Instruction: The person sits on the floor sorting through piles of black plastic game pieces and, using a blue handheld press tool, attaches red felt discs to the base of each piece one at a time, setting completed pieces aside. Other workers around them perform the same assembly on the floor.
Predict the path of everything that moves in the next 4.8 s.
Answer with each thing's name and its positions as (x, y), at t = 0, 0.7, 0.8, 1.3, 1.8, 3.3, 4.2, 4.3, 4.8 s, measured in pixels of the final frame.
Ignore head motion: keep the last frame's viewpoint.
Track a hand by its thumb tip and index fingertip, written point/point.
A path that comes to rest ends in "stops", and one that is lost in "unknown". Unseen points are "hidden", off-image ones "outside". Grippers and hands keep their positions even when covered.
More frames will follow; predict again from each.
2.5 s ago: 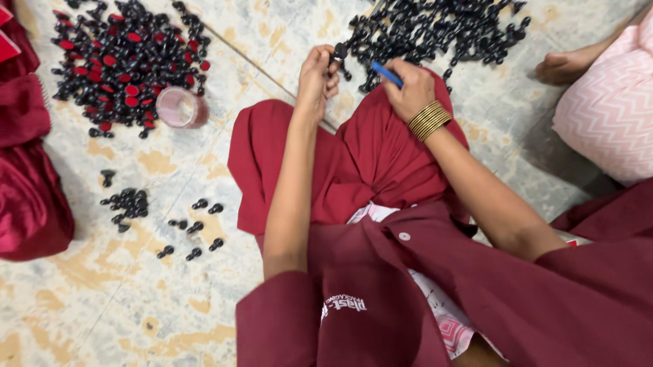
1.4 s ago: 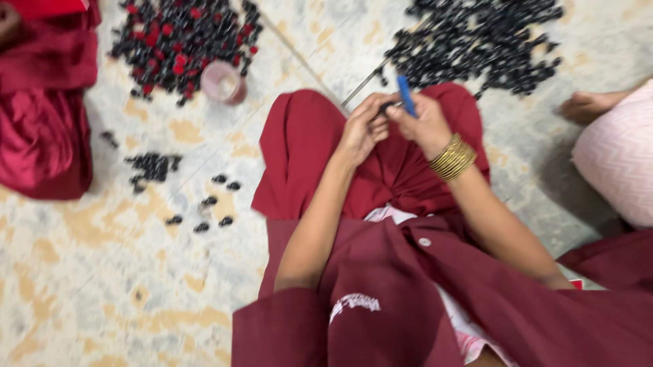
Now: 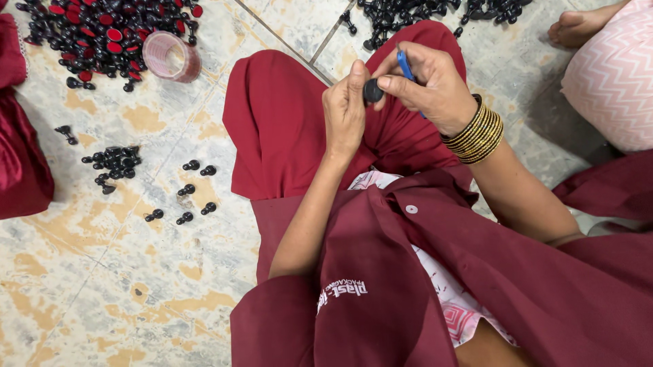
black plastic chess piece: (373, 91) (375, 99) (376, 100) (376, 102) (376, 104) (373, 104) stops
blue handheld cutter tool: (408, 71) (407, 86) (404, 88) (400, 89) (400, 91) (396, 97) (408, 76) stops
left hand: (356, 65)/(375, 95) (358, 73)/(360, 102) (359, 75)/(361, 103) (360, 77)/(361, 104) (359, 81)/(361, 105) (356, 81)/(359, 107) (356, 71)/(366, 102) (358, 71)/(368, 103) (350, 76)/(368, 107)
right hand: (384, 80)/(382, 78) (382, 123)/(398, 92) (381, 125)/(398, 95) (377, 123)/(406, 92) (375, 126)/(410, 95) (372, 126)/(408, 97) (381, 89)/(377, 90) (383, 90)/(380, 90) (387, 95)/(380, 90)

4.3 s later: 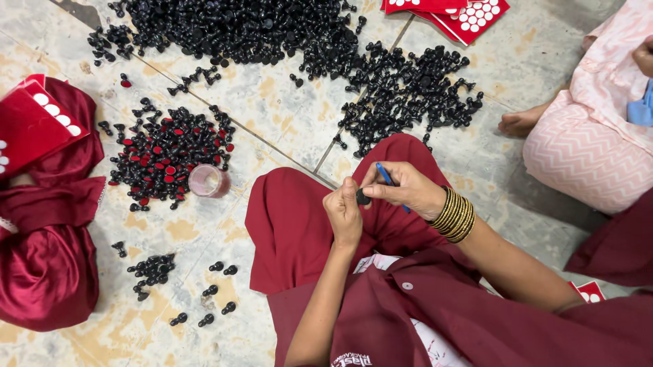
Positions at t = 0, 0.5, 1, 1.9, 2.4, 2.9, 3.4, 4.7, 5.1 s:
black plastic chess piece: (362, 197) (361, 199) (364, 200) (368, 202) (362, 199) (369, 201) stops
blue handheld cutter tool: (388, 178) (387, 179) (380, 188) (394, 186) (389, 184) (385, 195) (388, 198) (391, 193) (396, 193)
left hand: (347, 179)/(361, 201) (343, 183)/(361, 204) (346, 183)/(356, 205) (354, 180)/(369, 207) (349, 174)/(358, 206) (359, 177)/(360, 209) (366, 180)/(367, 215) (356, 186)/(364, 204) (358, 188)/(370, 205)
right hand: (369, 191)/(368, 191) (371, 195)/(366, 191) (366, 219)/(386, 192) (374, 205)/(373, 191) (375, 197)/(375, 191) (372, 218)/(395, 196) (377, 220)/(393, 195) (373, 202)/(375, 194) (377, 197)/(376, 196)

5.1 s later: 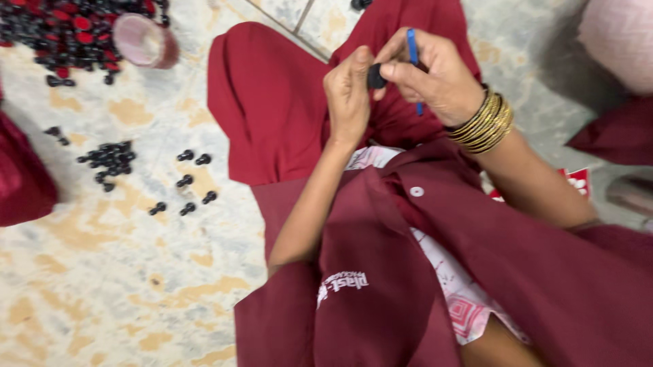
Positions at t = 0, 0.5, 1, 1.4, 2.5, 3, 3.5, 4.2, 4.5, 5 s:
blue handheld cutter tool: (414, 59) (415, 57) (419, 54) (421, 56) (409, 64) (406, 64) (404, 69) stops
right hand: (388, 65)/(386, 64) (388, 63)/(385, 59) (391, 63)/(388, 60) (394, 64)/(388, 65) (382, 103)/(415, 66) (381, 101)/(414, 67) (380, 101)/(417, 71) (377, 106)/(418, 68) stops

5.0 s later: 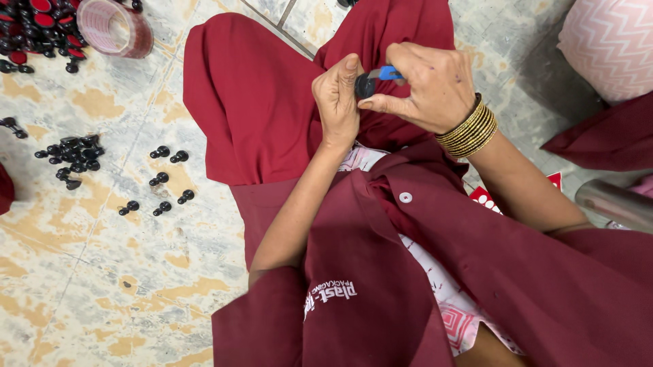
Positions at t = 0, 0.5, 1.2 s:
right hand: (360, 107)/(402, 75) (365, 102)/(384, 78) (356, 90)/(371, 65)

